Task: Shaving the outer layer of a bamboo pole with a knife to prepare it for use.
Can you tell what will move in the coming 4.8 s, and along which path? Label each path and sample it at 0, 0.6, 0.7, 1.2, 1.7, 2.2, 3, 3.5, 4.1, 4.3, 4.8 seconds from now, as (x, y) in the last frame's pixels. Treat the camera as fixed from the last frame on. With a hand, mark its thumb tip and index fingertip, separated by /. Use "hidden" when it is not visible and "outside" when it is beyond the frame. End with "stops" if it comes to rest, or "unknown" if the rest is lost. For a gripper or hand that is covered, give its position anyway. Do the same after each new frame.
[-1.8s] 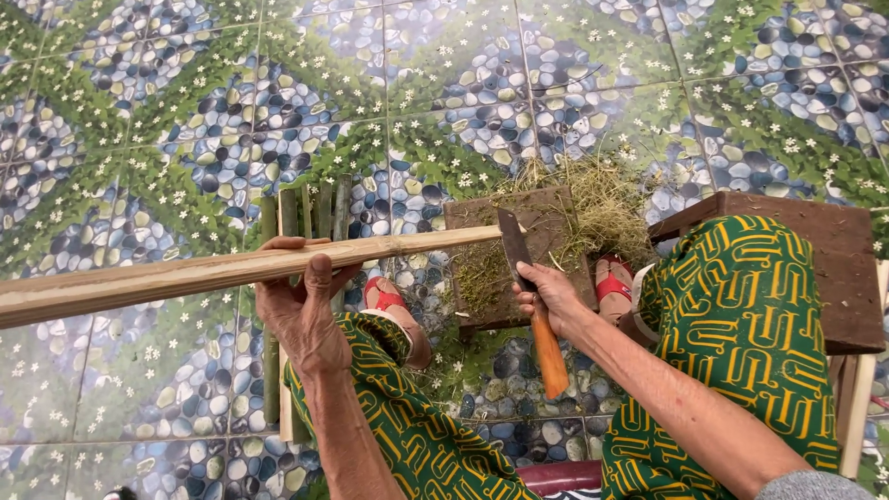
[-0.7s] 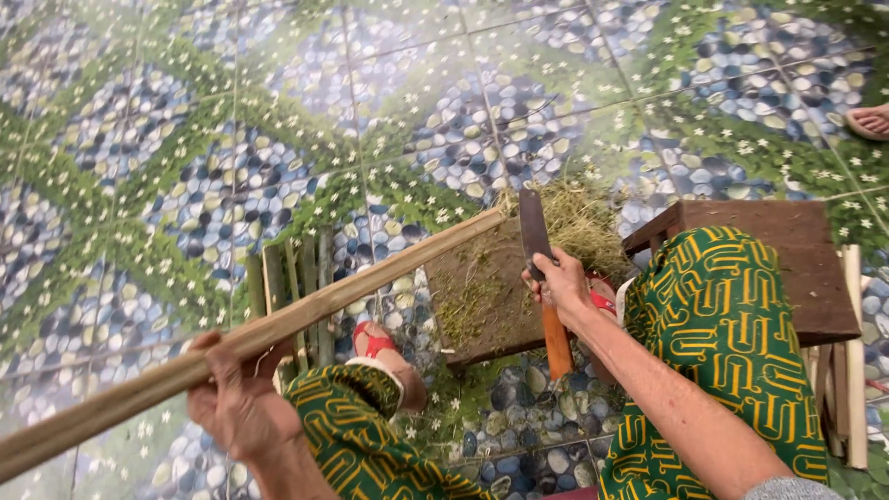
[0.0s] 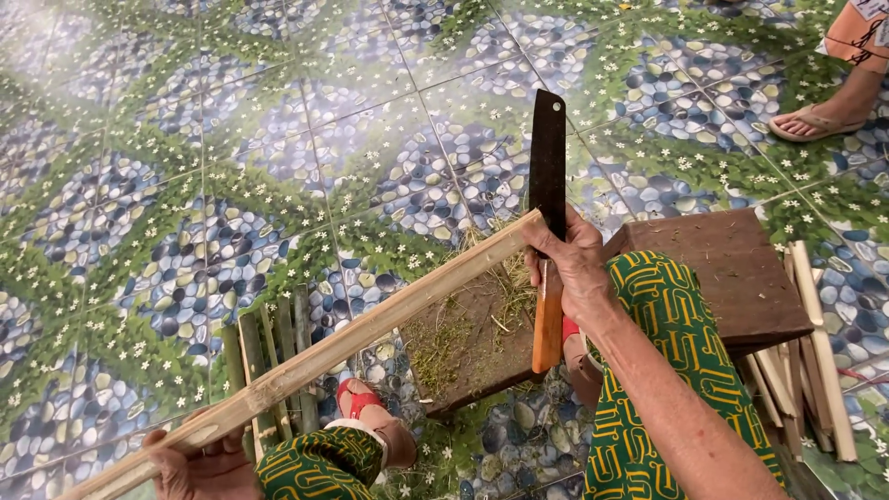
long split bamboo strip: (306, 367) (273, 399) (270, 419) (232, 444) (222, 433) (213, 442) (236, 419) (209, 428) (217, 426) (224, 422) (237, 421)
knife with orange wooden handle: (547, 233) (543, 232) (530, 258) (520, 312) (495, 362) (438, 415) (490, 366) (487, 358) (471, 359) (437, 391) (439, 386)
left hand: (159, 449)/(160, 431) (163, 469)/(160, 446) (147, 481)/(159, 464) outside/(170, 478) (170, 444)/(226, 429) (190, 428)/(230, 436) (201, 416)/(208, 411) (235, 399)/(243, 390) (269, 391)/(277, 380) (269, 392)/(272, 373) (280, 393)/(283, 378)
right hand: (525, 231)/(530, 225) (534, 225)/(532, 235) (518, 242)/(520, 252) (501, 290)/(500, 292) (476, 335)/(480, 308) (412, 387)/(401, 351) (473, 341)/(478, 312) (467, 331)/(469, 295) (452, 328)/(451, 296) (411, 359)/(405, 317) (417, 359)/(406, 318)

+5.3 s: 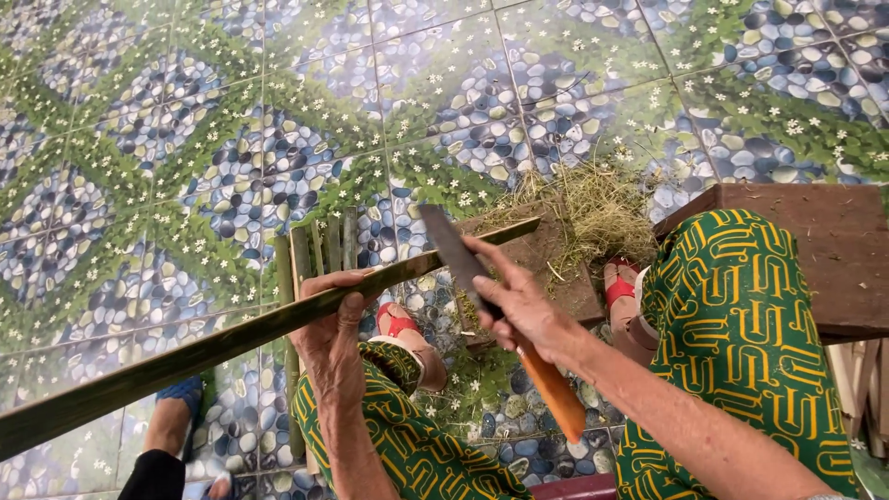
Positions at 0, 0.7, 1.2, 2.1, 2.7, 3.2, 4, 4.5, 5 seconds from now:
long split bamboo strip: (317, 306) (332, 296) (327, 295) (327, 303) (329, 301) (314, 298) (308, 304) (317, 300) (319, 301)
knife with orange wooden handle: (497, 314) (506, 300) (505, 243) (540, 239) (554, 232) (560, 271) (567, 289) stops
left hand: (351, 288)/(357, 280) (345, 293)/(341, 277) (343, 292)/(338, 278) (343, 297)/(341, 285) (345, 298)/(343, 287) (327, 285)/(330, 286) (322, 287)/(302, 282) (317, 290)/(301, 292) (318, 290)/(302, 296)
right hand: (480, 282)/(472, 244) (489, 273)/(483, 236) (517, 263)/(502, 230) (549, 246)/(554, 270) (557, 227)/(563, 260) (555, 245)/(550, 255) (557, 266)/(555, 267) (555, 261)/(552, 268) (558, 257)/(555, 263)

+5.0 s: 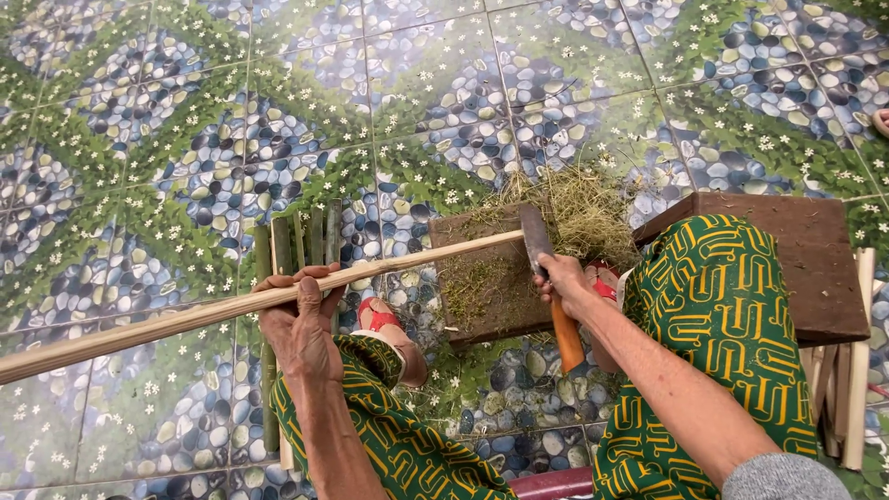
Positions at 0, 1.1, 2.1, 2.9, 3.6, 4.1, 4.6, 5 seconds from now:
long split bamboo strip: (306, 287) (310, 288) (311, 287) (307, 289) (323, 296) (323, 299) (330, 291) (332, 291)
knife with orange wooden handle: (550, 285) (538, 292) (515, 298) (545, 298) (549, 248) (546, 247) (559, 237) (552, 236)
left hand: (305, 277)/(289, 282) (307, 278)/(288, 283) (306, 279)/(288, 282) (310, 279)/(289, 282) (361, 292)/(348, 282) (366, 298)/(357, 289) (354, 292)/(344, 292) (352, 294)/(341, 291)
right hand: (543, 255)/(540, 262) (523, 265)/(523, 273) (493, 271)/(499, 281) (530, 266)/(532, 276) (530, 244)/(538, 237) (528, 240)/(534, 238) (545, 229)/(550, 224) (533, 229)/(539, 227)

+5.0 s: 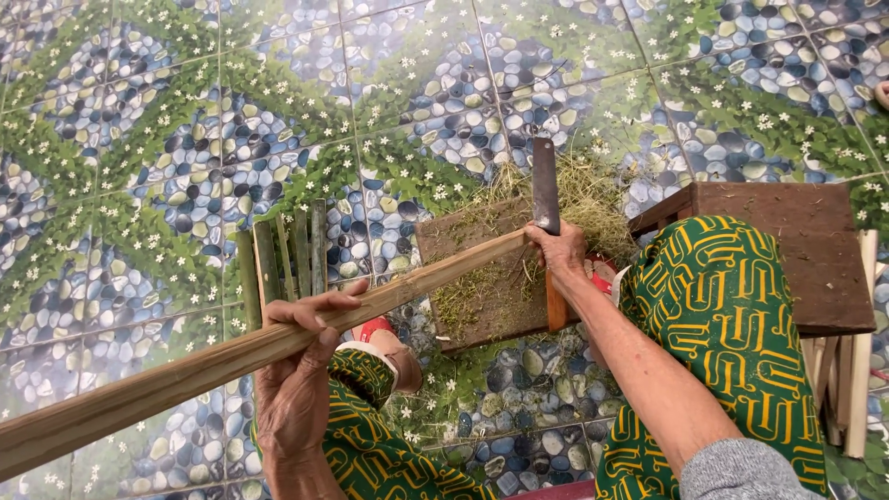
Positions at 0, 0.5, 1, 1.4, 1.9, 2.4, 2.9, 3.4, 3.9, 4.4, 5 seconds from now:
long split bamboo strip: (306, 331) (310, 316) (308, 317) (296, 312) (263, 321) (252, 320) (253, 317) (256, 317) (262, 315) stops
knife with orange wooden handle: (549, 233) (557, 236) (545, 227) (561, 226) (525, 317) (480, 324) (466, 327) (478, 316) (460, 331) (464, 329) (458, 322)
left hand: (328, 332)/(316, 329) (307, 324)/(288, 316) (306, 320)/(288, 316) (294, 305)/(279, 303) (315, 302)/(294, 297) (318, 296)/(296, 295) (316, 291)/(297, 296) (316, 289)/(300, 297) (315, 288)/(299, 296) (317, 284)/(302, 295) (319, 285)/(308, 300)
right hand: (528, 227)/(535, 224) (537, 228)/(549, 230) (533, 225)/(544, 236) (550, 207)/(553, 204) (508, 282)/(509, 287) (465, 286)/(463, 297) (447, 292)/(447, 301) (463, 277)/(461, 288) (438, 292)/(439, 301) stops

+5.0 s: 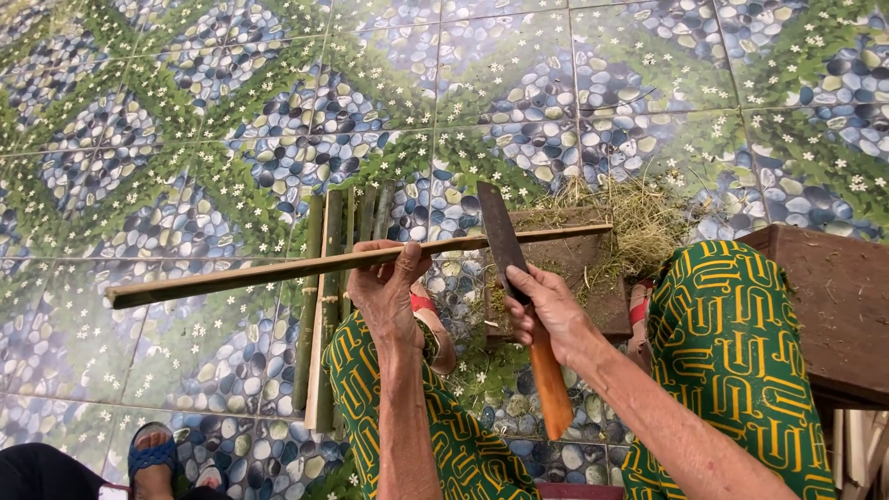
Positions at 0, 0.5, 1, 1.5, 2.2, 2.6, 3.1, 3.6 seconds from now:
knife with orange wooden handle: (522, 306) (531, 307) (546, 300) (520, 306) (565, 288) (562, 299) (569, 300) (561, 306)
left hand: (415, 238)/(402, 251) (422, 246)/(413, 247) (414, 243)/(410, 244) (414, 242)/(409, 243) (395, 238)/(391, 232) (382, 236)/(383, 230) stops
right hand: (509, 269)/(509, 282) (518, 266)/(517, 278) (537, 262)/(536, 273) (505, 271)/(506, 287) (553, 267)/(547, 277) (563, 311)/(553, 297) (554, 309)/(553, 281) (573, 322)/(569, 298)

